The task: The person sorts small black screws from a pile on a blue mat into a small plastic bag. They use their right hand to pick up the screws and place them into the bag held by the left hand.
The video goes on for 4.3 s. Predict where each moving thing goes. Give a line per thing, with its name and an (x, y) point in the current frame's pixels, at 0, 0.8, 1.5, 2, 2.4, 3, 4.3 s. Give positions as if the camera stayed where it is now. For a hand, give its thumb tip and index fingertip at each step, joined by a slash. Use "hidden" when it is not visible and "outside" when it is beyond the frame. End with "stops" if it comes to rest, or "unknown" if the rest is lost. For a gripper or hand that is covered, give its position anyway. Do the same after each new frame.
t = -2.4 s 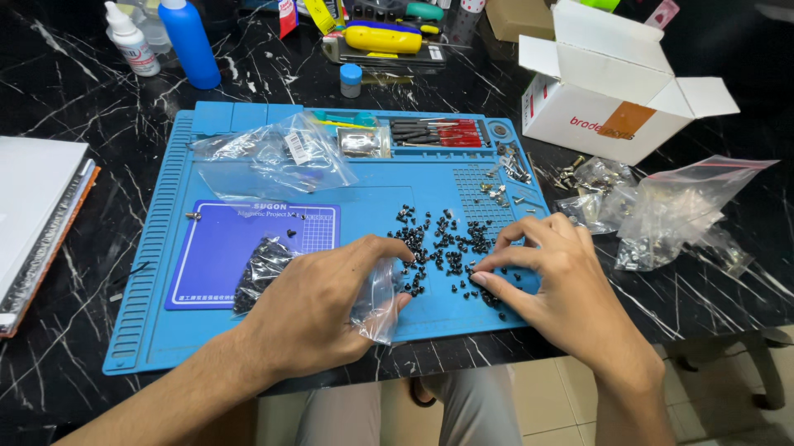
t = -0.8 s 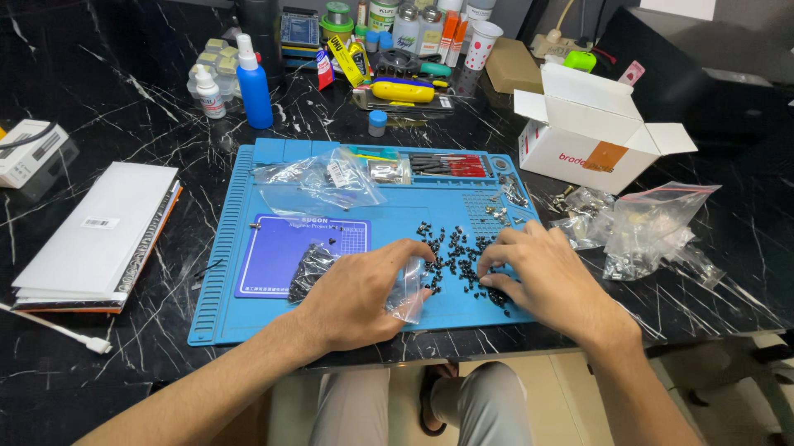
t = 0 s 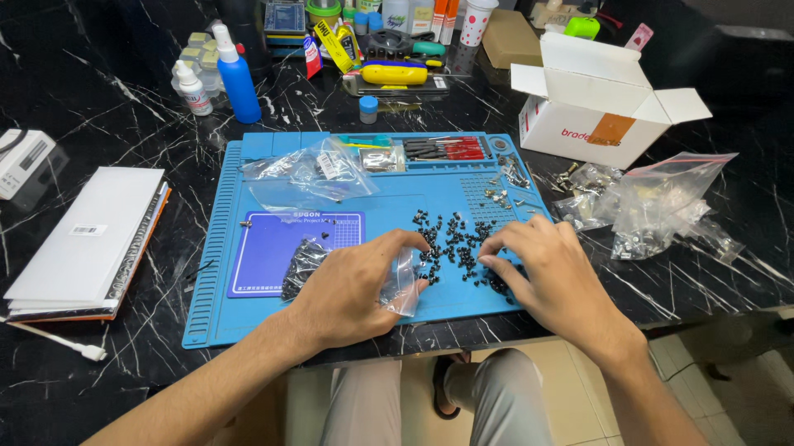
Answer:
right hand: (486, 263)/(485, 261) (495, 256)/(491, 252) (494, 270)/(492, 270) (475, 260)/(481, 260) (404, 269)/(396, 271) (482, 282)/(482, 279) (487, 260)/(498, 243)

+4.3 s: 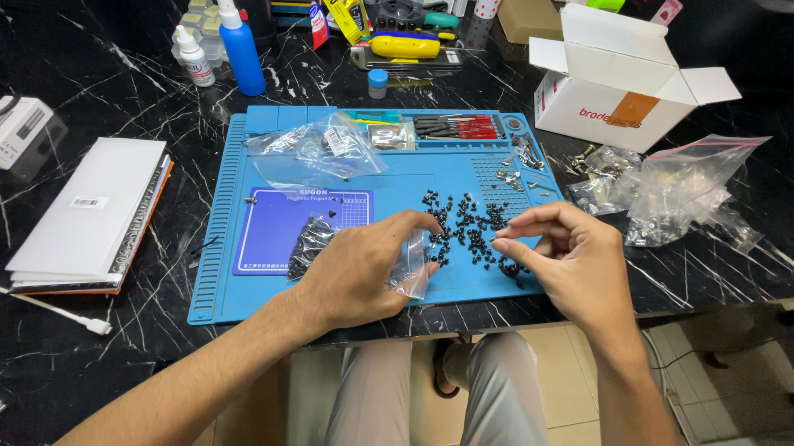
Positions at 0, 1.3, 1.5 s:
small clear zip bag of black screws: (409, 264) (412, 265) (356, 255)
left hand: (429, 266)/(441, 227) (439, 274)/(436, 233) (460, 312)/(444, 217)
right hand: (497, 242)/(510, 224) (509, 248)/(515, 236) (586, 241)/(549, 239)

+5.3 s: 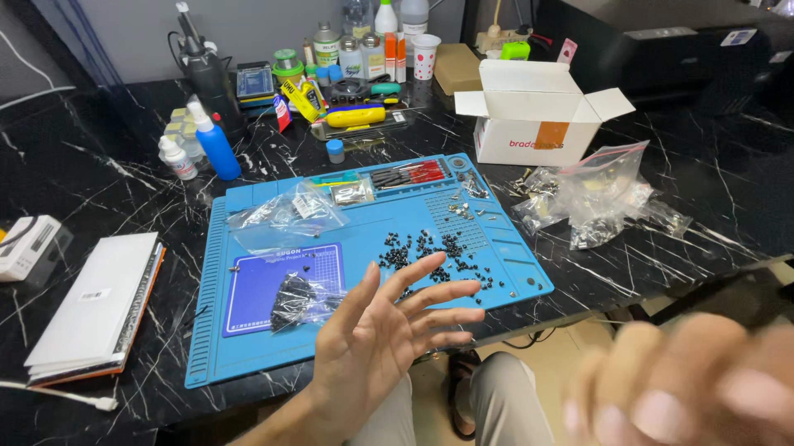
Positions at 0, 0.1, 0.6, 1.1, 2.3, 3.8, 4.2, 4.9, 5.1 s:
small clear zip bag of black screws: (305, 300) (305, 300) (305, 300) (370, 291) (367, 299) (355, 294) (356, 281) stops
left hand: (375, 268)/(449, 259) (373, 269)/(445, 255) (412, 358)/(392, 255) (381, 331)/(383, 274) (391, 311)/(379, 273) (386, 302)/(377, 265) (388, 290)/(375, 263) stops
right hand: (766, 393)/(729, 414) (556, 307)/(572, 281) (478, 247)/(477, 243) (493, 234)/(491, 230) (484, 280)/(482, 278) (439, 265)/(439, 262) (465, 266)/(465, 265) (447, 260)/(443, 256) (438, 265)/(434, 264)

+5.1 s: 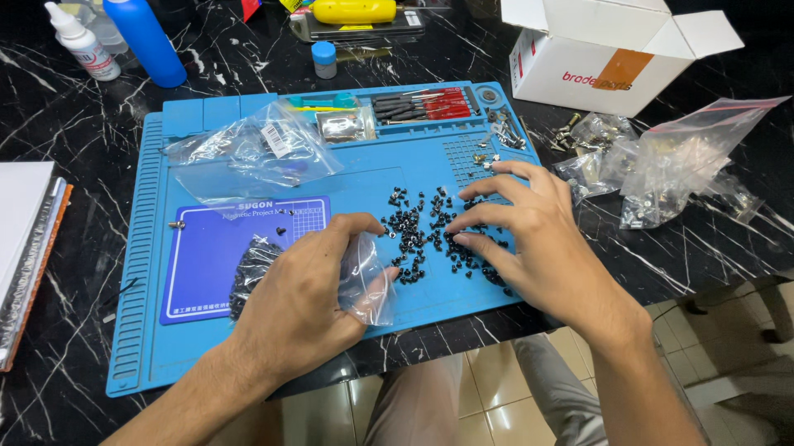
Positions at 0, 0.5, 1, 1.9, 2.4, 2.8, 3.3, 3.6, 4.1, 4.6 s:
small black screw: hidden hidden hidden hidden hidden hidden hidden hidden (462, 257) (417, 251)
right hand: (460, 241)/(453, 239) (465, 233)/(464, 233) (493, 250)/(473, 241) (471, 261)/(467, 265) (460, 269)/(465, 261) (463, 256)/(464, 257) (471, 257)/(469, 252) (458, 260)/(461, 257) (465, 259)/(470, 261) (418, 256)/(423, 255)

